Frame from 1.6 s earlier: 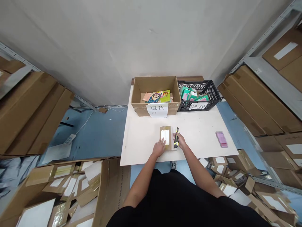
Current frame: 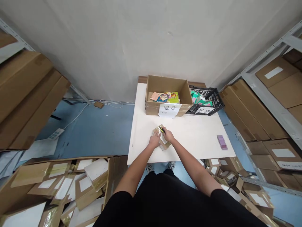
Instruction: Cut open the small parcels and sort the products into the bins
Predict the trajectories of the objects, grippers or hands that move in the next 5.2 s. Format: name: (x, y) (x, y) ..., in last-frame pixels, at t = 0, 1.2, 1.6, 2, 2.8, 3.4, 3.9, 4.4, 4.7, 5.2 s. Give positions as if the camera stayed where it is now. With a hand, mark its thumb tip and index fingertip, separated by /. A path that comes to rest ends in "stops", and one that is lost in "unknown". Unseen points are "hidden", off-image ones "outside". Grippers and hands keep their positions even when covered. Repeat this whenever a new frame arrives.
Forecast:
small taped cardboard parcel: (161, 137) (164, 137) (167, 136) (174, 137) (173, 136) (174, 136) (178, 136) (179, 138) (178, 137) (175, 138)
black and yellow utility knife: (163, 131) (174, 147) (182, 141) (190, 134) (193, 140) (186, 133) (189, 141) (192, 129) (196, 140) (195, 140)
left hand: (162, 145)/(162, 133) (162, 144)/(161, 134) (168, 143)/(165, 134) (177, 146)/(174, 137) (177, 142)/(175, 135) (172, 139)/(167, 133) (175, 142)/(181, 135) (180, 145)/(179, 140) (179, 144)/(179, 136) (176, 144)/(177, 137)
right hand: (163, 134)/(162, 128) (176, 153)/(173, 148) (177, 138)/(182, 134) (185, 132)/(186, 130) (186, 137)/(188, 139) (179, 135)/(183, 134) (182, 140)/(186, 139) (187, 129)/(188, 130) (191, 135)/(191, 138) (188, 135)/(191, 139)

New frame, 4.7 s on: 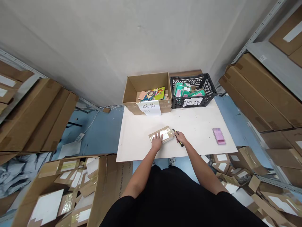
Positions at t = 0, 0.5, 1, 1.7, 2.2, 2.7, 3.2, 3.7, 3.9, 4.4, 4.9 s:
black and yellow utility knife: (178, 137) (177, 137) (181, 140) (188, 138) stops
left hand: (162, 142)/(163, 134) (160, 142)/(162, 135) (158, 142)/(161, 135) (157, 141)/(160, 134) (158, 141)/(160, 134) (158, 137)/(159, 129) (155, 139)/(151, 135) (151, 137)/(152, 141) (149, 139)/(151, 140) (153, 143)/(155, 136) (158, 154)/(158, 149)
right hand: (174, 132)/(175, 136) (171, 132)/(174, 136) (177, 136)/(179, 138) (188, 136)/(188, 136) (189, 136)/(190, 135) (166, 136)/(170, 133) (161, 133)/(167, 127) (161, 132)/(165, 126) (157, 137)/(163, 127) (167, 137)/(171, 129) (161, 140)/(159, 138)

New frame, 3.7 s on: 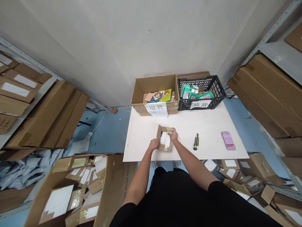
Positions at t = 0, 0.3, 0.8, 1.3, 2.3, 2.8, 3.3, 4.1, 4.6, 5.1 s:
small taped cardboard parcel: (165, 139) (163, 139) (166, 140) (164, 140) (163, 137) (156, 136) (152, 135) (145, 135) (140, 135) (140, 136)
green and white product box: hidden hidden hidden hidden hidden hidden (147, 134) (166, 131) (170, 133) (170, 132)
left hand: (158, 138)/(158, 143) (155, 140)/(157, 141) (160, 144)/(161, 137) (164, 156)/(164, 151) (158, 149)/(161, 150) (152, 148)/(154, 149) (147, 147)/(151, 148) (141, 148)/(143, 147) (147, 141)/(150, 134) (167, 132)/(169, 129)
right hand: (168, 133)/(171, 127) (164, 138)/(169, 128) (174, 138)/(178, 131) (167, 142)/(165, 140) (161, 134)/(160, 129) (151, 136)/(152, 133) (147, 133)/(148, 128) (167, 130)/(167, 125) (171, 136)/(174, 128) (170, 137)/(171, 132)

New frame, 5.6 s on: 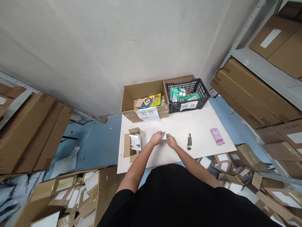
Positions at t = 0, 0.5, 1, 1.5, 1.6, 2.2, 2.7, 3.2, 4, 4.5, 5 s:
pink bottle with silver cap: hidden hidden hidden hidden hidden hidden hidden (161, 135) (161, 124) (165, 123) (168, 123)
left hand: (164, 140)/(165, 133) (161, 137)/(163, 133) (162, 134)/(163, 133) (154, 129)/(155, 127) (153, 131)/(155, 129) (158, 131)/(155, 124) (161, 135)/(162, 130) (163, 142)/(160, 132) (167, 125)/(155, 109) (168, 119)/(152, 101) (170, 119)/(155, 104)
right hand: (165, 140)/(165, 136) (166, 140)/(164, 136) (166, 139)/(164, 135) (163, 139)/(164, 133) (162, 138)/(163, 133) (163, 137)/(164, 133) (166, 135)/(163, 133) (161, 139)/(163, 135) (159, 116)/(165, 111) (163, 133)/(169, 110) (167, 137)/(173, 114)

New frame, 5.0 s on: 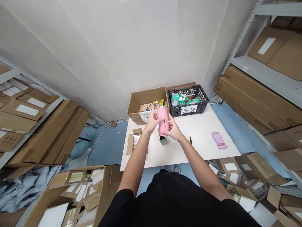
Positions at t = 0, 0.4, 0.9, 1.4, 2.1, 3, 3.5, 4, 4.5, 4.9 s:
green and white product box: (163, 139) (163, 139) (162, 138) (161, 140) (162, 138) (163, 139) (164, 140) (166, 135) (183, 100) (190, 96)
pink bottle with silver cap: (163, 120) (162, 123) (156, 126) (157, 133) hidden hidden hidden hidden hidden hidden
left hand: (164, 116)/(153, 104) (162, 120)/(157, 107) (155, 125)/(151, 116) (158, 134)/(157, 125) (159, 137)/(159, 134) (160, 142)/(161, 138) (160, 143)/(161, 137) (162, 135)/(161, 131) (182, 101)/(179, 97) (182, 91)/(180, 86)
right hand: (161, 132)/(169, 114) (163, 136)/(170, 117) (164, 137)/(164, 136) (165, 136)/(166, 140) (162, 137)/(163, 138) (164, 141)/(164, 139) (165, 143)/(164, 139) (164, 135)/(166, 133) (185, 99)/(186, 97) (196, 91)/(198, 87)

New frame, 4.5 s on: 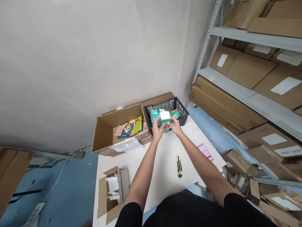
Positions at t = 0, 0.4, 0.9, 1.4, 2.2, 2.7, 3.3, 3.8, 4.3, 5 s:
small taped cardboard parcel: (113, 191) (113, 191) (113, 191) (123, 187) (193, 161) outside hidden hidden hidden hidden
green and white product box: (165, 119) (171, 113) (171, 113) (171, 113) (171, 113) (171, 113) (171, 113) (171, 113) hidden hidden
left hand: (164, 124)/(160, 119) (162, 113)/(159, 107) (122, 176)/(121, 167) (120, 214)/(121, 207) (184, 182)/(186, 180) outside (281, 200)/(291, 194) (167, 210)/(164, 195) outside outside
right hand: (167, 122)/(167, 119) (176, 109)/(178, 105) (135, 156)/(132, 147) (129, 205)/(124, 197) (196, 186)/(196, 184) outside outside (181, 197)/(177, 184) outside outside

